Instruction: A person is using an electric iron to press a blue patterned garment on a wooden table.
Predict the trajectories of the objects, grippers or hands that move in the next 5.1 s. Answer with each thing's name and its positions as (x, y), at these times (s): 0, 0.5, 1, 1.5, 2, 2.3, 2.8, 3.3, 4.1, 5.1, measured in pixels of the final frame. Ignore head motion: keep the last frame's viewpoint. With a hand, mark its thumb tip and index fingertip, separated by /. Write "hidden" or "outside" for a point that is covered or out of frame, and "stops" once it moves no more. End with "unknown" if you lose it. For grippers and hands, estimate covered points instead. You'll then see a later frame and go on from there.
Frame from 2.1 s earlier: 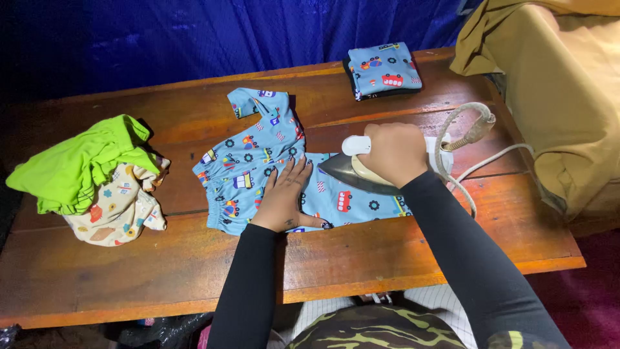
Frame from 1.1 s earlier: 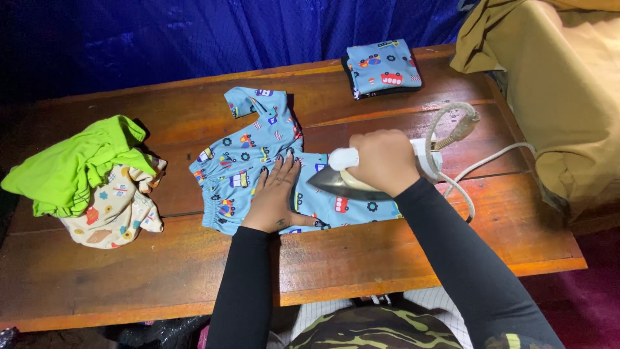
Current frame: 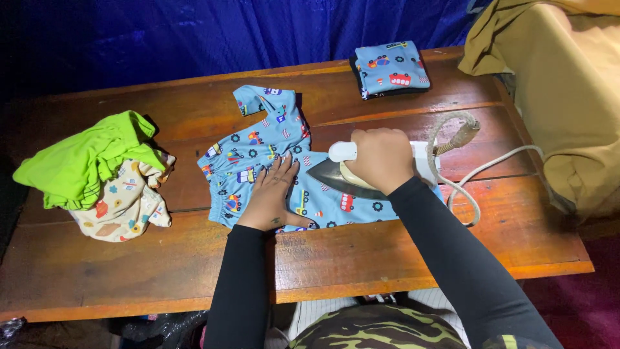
white electric iron: (370, 169) (364, 174) (368, 182) (374, 186) (374, 187) (374, 189) (373, 190) (374, 187) (376, 179) (380, 173)
left hand: (316, 226)/(297, 164) (315, 227)/(297, 162) (309, 189)/(297, 162) (314, 229)/(299, 163) (312, 232)/(300, 164) (312, 233)/(300, 164) (313, 232)/(300, 163) (314, 227)/(299, 163) (315, 226)/(298, 164) (321, 221)/(299, 157)
right hand: (352, 158)/(359, 149) (343, 161)/(352, 154) (347, 178)/(351, 166) (354, 183)/(356, 172) (354, 181)/(354, 169) (353, 184)/(354, 173) (354, 184)/(357, 173) (353, 181)/(357, 170) (356, 169)/(364, 159) (359, 163)/(368, 154)

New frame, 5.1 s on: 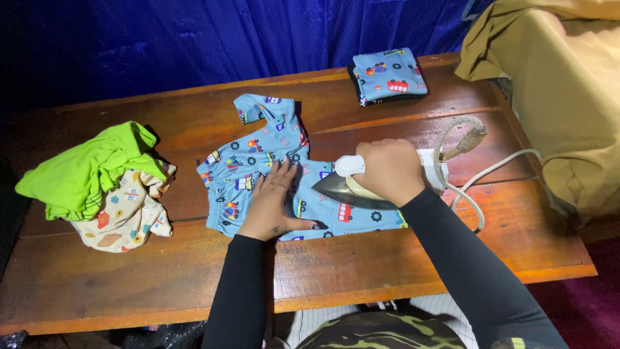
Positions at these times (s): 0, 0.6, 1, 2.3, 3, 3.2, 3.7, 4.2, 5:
white electric iron: (378, 179) (380, 176) (380, 179) (384, 186) (387, 189) (390, 180) (392, 189) (410, 192) (412, 180)
left hand: (320, 229)/(297, 165) (320, 239)/(304, 174) (320, 240)/(304, 174) (321, 239)/(305, 173) (332, 235)/(315, 171) stops
right hand: (357, 170)/(366, 160) (358, 165)/(368, 157) (360, 168)/(369, 161) (365, 177)/(371, 167) (365, 180)/(373, 172) (368, 168)/(378, 163) (371, 177)/(381, 172) (390, 179)/(398, 175) (389, 167)/(404, 160)

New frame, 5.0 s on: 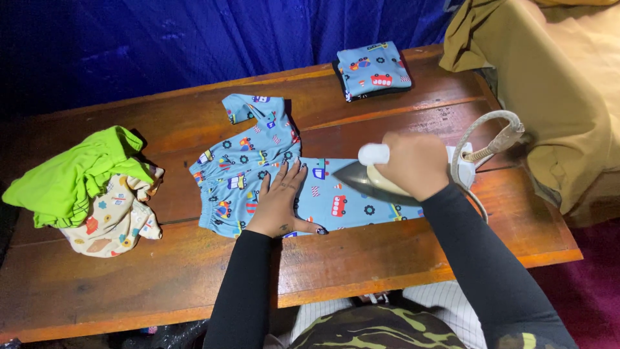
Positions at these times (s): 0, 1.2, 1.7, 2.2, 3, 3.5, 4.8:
white electric iron: (402, 173) (402, 160) (396, 167) (393, 166) (389, 175) stops
right hand: (378, 160)/(393, 153) (381, 145)/(395, 137) (377, 157)/(385, 148) (373, 155)/(383, 147) (368, 164)/(378, 160) (366, 168)/(375, 162) (364, 166)/(373, 158)

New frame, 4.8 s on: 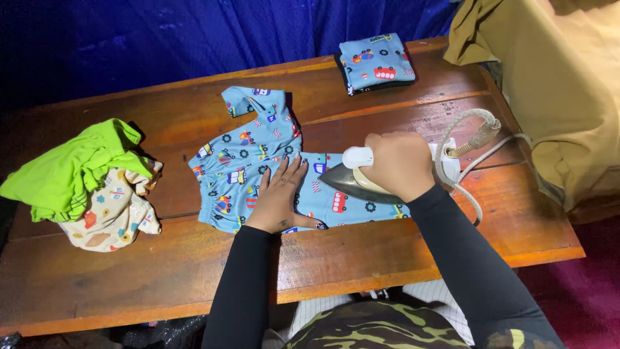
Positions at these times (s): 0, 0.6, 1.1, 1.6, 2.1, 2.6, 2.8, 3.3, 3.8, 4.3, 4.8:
white electric iron: (387, 172) (386, 178) (383, 175) (384, 173) (382, 170) (381, 173) (382, 176) (380, 176) (381, 180) (378, 181) (372, 181)
right hand: (365, 162)/(375, 153) (363, 167)/(375, 161) (362, 164)/(372, 157) (364, 164)/(371, 155) (361, 162)/(370, 153) (361, 161)/(369, 154) (359, 164)/(368, 158) (358, 166)/(369, 159) (360, 171)/(368, 162) (356, 174)/(364, 164) (350, 174)/(356, 163)

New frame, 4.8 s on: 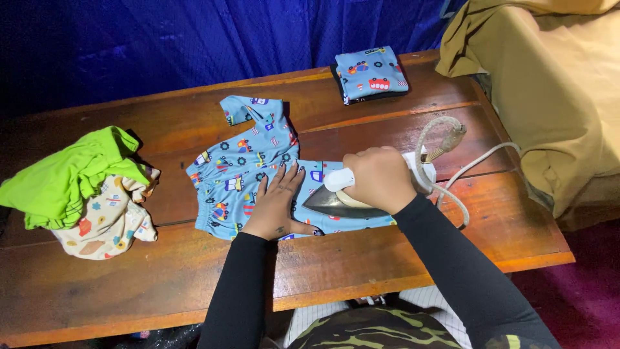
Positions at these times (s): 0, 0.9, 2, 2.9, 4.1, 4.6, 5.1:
white electric iron: (367, 188) (354, 178) (347, 173) (347, 172) (351, 185) stops
left hand: (320, 234)/(303, 172) (308, 232)/(286, 169) (309, 233)/(283, 169) (292, 231)/(266, 168) stops
right hand: (346, 182)/(351, 171) (333, 171)/(340, 159) (326, 166)/(333, 154) (329, 165)/(335, 151) (334, 176)/(338, 169) (334, 181)/(337, 171) (336, 183)/(337, 171)

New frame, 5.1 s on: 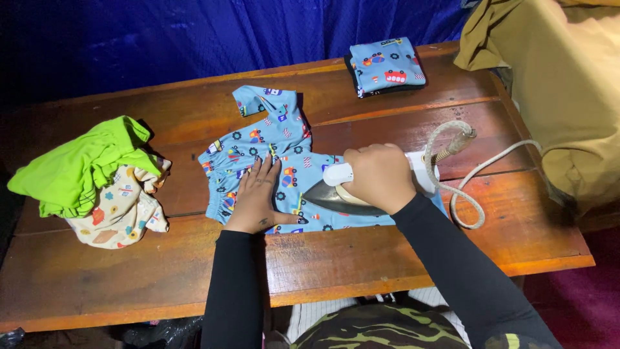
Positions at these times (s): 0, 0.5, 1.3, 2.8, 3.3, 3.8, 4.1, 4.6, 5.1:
white electric iron: (366, 184) (368, 184) (371, 187) (374, 184) (377, 184) (380, 182) (382, 174) stops
left hand: (304, 223)/(278, 161) (304, 222)/(278, 161) (303, 224)/(278, 161) (304, 223)/(279, 161) (304, 223)/(278, 162) (305, 223)/(278, 161) (304, 223)/(279, 161) (319, 230)/(299, 166) (319, 228)/(298, 166)
right hand: (349, 178)/(351, 165) (349, 176)/(354, 164) (349, 177)/(358, 169) (355, 174)/(361, 167) (356, 175)/(364, 166) (360, 175)/(368, 165) (364, 164)/(370, 155) stops

